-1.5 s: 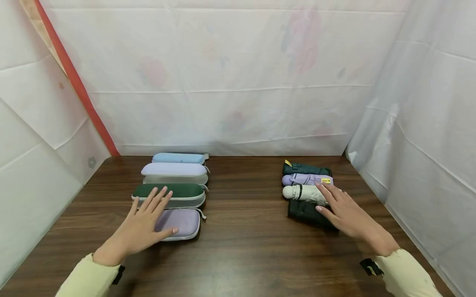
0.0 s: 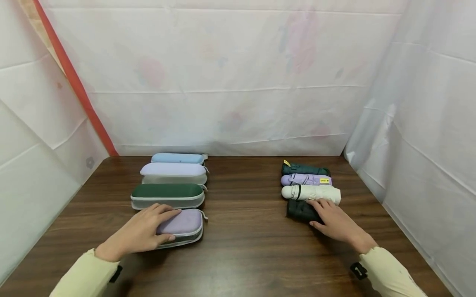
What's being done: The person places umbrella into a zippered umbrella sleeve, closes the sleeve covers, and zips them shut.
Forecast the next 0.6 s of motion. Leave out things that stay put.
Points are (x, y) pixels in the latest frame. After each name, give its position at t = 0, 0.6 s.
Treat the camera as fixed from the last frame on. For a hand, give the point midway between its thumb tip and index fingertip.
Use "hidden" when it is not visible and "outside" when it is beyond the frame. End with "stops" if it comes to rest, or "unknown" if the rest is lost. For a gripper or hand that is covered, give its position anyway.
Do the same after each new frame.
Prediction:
purple zippered case: (170, 228) (205, 224)
left hand: (171, 225) (208, 216)

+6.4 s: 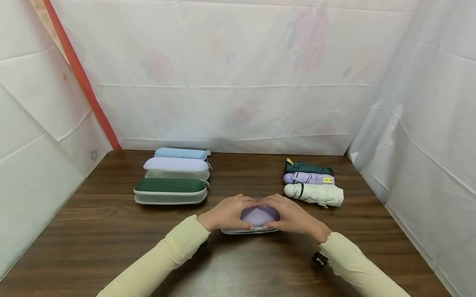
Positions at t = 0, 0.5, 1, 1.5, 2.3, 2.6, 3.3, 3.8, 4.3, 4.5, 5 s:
left hand: (251, 218) (232, 203) (226, 205) (221, 205) (209, 214) (212, 219) (216, 217) (215, 218) (216, 216) (218, 214) (221, 216)
right hand: (254, 217) (253, 218) (251, 219) (252, 219) (252, 219) (251, 219) (250, 219) (245, 214) (242, 214) stops

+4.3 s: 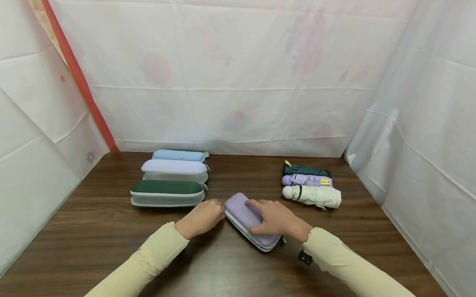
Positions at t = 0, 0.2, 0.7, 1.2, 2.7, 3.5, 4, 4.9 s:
left hand: (215, 218) (216, 217) (220, 218) (225, 226) (222, 227) (211, 230) (209, 231) (209, 238)
right hand: (241, 216) (240, 216) (240, 215) (239, 214) (245, 223) stops

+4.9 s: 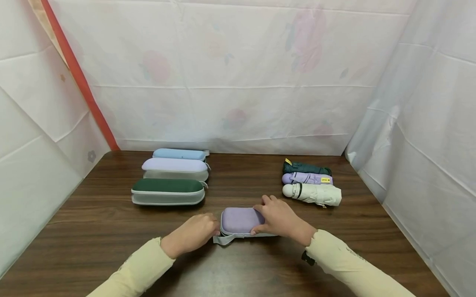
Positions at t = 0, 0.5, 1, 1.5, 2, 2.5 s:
purple zippered case: (252, 222) (253, 222) (253, 222) (254, 222) (253, 219) (252, 195)
left hand: (209, 236) (213, 241) (222, 241) (220, 223) (223, 217) (222, 194)
right hand: (246, 223) (246, 223) (246, 223) (263, 221) (265, 218) (264, 194)

